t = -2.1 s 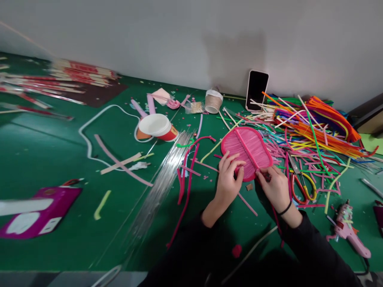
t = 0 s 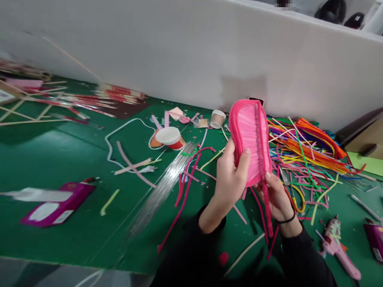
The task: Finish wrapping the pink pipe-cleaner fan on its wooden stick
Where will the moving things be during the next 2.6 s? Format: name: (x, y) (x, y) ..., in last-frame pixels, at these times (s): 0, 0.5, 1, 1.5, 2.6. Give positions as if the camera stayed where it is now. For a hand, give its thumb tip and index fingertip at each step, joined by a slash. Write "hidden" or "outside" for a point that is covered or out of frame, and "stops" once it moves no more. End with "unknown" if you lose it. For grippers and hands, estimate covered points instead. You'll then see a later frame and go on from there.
pink pipe-cleaner fan: (251, 143) (252, 143) (255, 143) (258, 142) (244, 136)
right hand: (265, 173)/(263, 180) (267, 172)/(263, 179) (266, 172)/(267, 182) (269, 174)/(268, 181) (279, 179)/(269, 171)

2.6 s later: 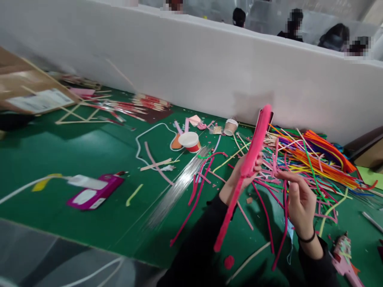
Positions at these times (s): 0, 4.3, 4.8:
pink pipe-cleaner fan: (256, 143) (244, 205) (248, 202)
left hand: (257, 153)/(260, 149) (258, 163)/(262, 161) (264, 170)/(262, 175)
right hand: (289, 183)/(279, 176) (286, 211)/(281, 204) (292, 202)/(291, 197)

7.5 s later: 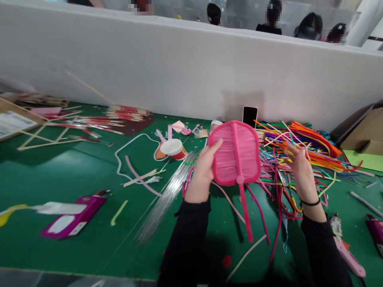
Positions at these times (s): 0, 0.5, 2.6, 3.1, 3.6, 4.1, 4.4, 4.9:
pink pipe-cleaner fan: (235, 153) (196, 141) hidden (202, 146) (211, 161) (257, 228) (253, 233) (247, 226)
long pink pipe cleaner: hidden hidden hidden (282, 164) (302, 156) (367, 259) (348, 237) (260, 277)
left hand: (226, 140)/(226, 143) (193, 140)/(177, 132) unknown
right hand: (299, 151)/(287, 145) (275, 190)/(275, 189) (289, 155)/(290, 159) (278, 163)/(279, 161) (305, 166)/(296, 160) (321, 234)/(291, 217) (320, 267)/(283, 228) (243, 246)/outside

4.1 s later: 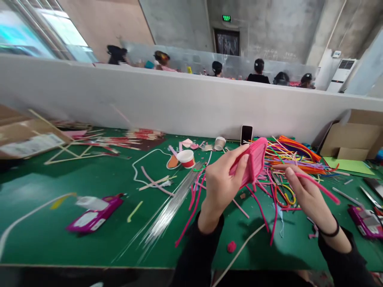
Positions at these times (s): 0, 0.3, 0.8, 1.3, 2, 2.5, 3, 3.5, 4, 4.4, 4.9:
pink pipe-cleaner fan: (254, 162) (252, 164) (249, 162) (247, 163) (252, 164) (253, 161) (253, 158) (254, 157) (255, 160) (254, 164) (257, 176)
long pink pipe cleaner: (308, 178) (297, 167) (256, 186) (256, 171) (260, 162) (267, 180) (265, 178) (265, 177) (274, 182) (272, 183) (283, 190)
left hand: (246, 156)/(251, 146) (242, 154)/(247, 143) (236, 148)/(243, 141) (240, 150)/(246, 142) (246, 154)/(252, 146) (255, 157)/(253, 151) (256, 157)/(255, 152) (255, 157)/(255, 152) (256, 157)/(256, 151) (251, 164)/(258, 155) (257, 174)/(262, 164)
right hand: (286, 169)/(274, 173) (284, 177)/(269, 177) (247, 168)/(255, 201) (254, 161)/(252, 159) (259, 165)/(256, 170) (258, 164)/(254, 167) (258, 163)/(255, 172) (258, 159)/(256, 170) (260, 164)/(261, 166) (260, 174)/(259, 170) (270, 180)/(265, 176)

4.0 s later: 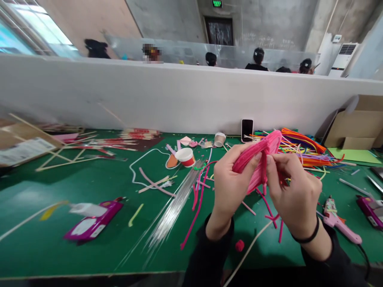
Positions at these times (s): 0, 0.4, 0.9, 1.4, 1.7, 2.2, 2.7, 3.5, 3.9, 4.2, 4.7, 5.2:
pink pipe-cleaner fan: (262, 155) (261, 160) (266, 174) (263, 178) (263, 178) (275, 184) (284, 182) (268, 177) (275, 186) (259, 171) (264, 185) (257, 186)
long pink pipe cleaner: (286, 180) (285, 181) (299, 189) (284, 176) (286, 169) (278, 160) (277, 164) (300, 137) (341, 183) (336, 170) (297, 158) (286, 178)
left hand: (263, 152)/(262, 146) (257, 161)/(265, 150) (265, 172)/(271, 160) (264, 169)/(268, 162) (264, 169)/(269, 163) (270, 175)/(276, 173) (273, 181)/(277, 179) (256, 169)/(262, 167) (254, 173)/(260, 171) (243, 157)/(244, 152) (240, 156)/(244, 155) (242, 164)/(256, 158)
right hand: (268, 159)/(269, 162) (269, 172)/(267, 166) (282, 178)/(276, 174) (284, 180)/(272, 177) (292, 186)/(281, 188) (267, 153)/(279, 163) (269, 162)/(271, 167) (297, 138)/(293, 139) (329, 172)/(332, 147) (337, 187)/(340, 170) (344, 191)/(318, 177) (302, 189)/(296, 184)

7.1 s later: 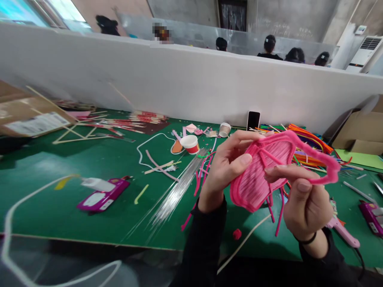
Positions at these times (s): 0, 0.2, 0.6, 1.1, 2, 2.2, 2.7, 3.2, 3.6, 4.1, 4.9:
pink pipe-cleaner fan: (261, 171) (260, 173) (262, 175) (262, 178) (260, 177) (267, 171) (268, 173) (270, 174) stops
long pink pipe cleaner: (333, 166) (303, 187) (297, 200) (300, 195) (284, 189) (256, 211) (268, 198) (271, 205) (269, 204) (274, 201) (277, 202)
left hand: (253, 158)/(262, 142) (252, 160)/(262, 143) (256, 164)/(266, 146) (265, 161)/(271, 147) (254, 154)/(262, 140) (257, 155)/(257, 143) (260, 156)/(262, 147) (266, 160)/(264, 147) (265, 159)/(266, 147) (264, 158)/(265, 147) (262, 158)/(264, 148)
right hand: (297, 181)/(270, 172) (280, 174)/(274, 157) (272, 165)/(271, 159) (275, 164)/(273, 163) (268, 166)/(265, 162) (268, 167)/(261, 164) (269, 164)/(266, 159) (274, 168)/(270, 164) (274, 166)/(270, 161) (277, 167)/(271, 162) (277, 165)/(272, 164)

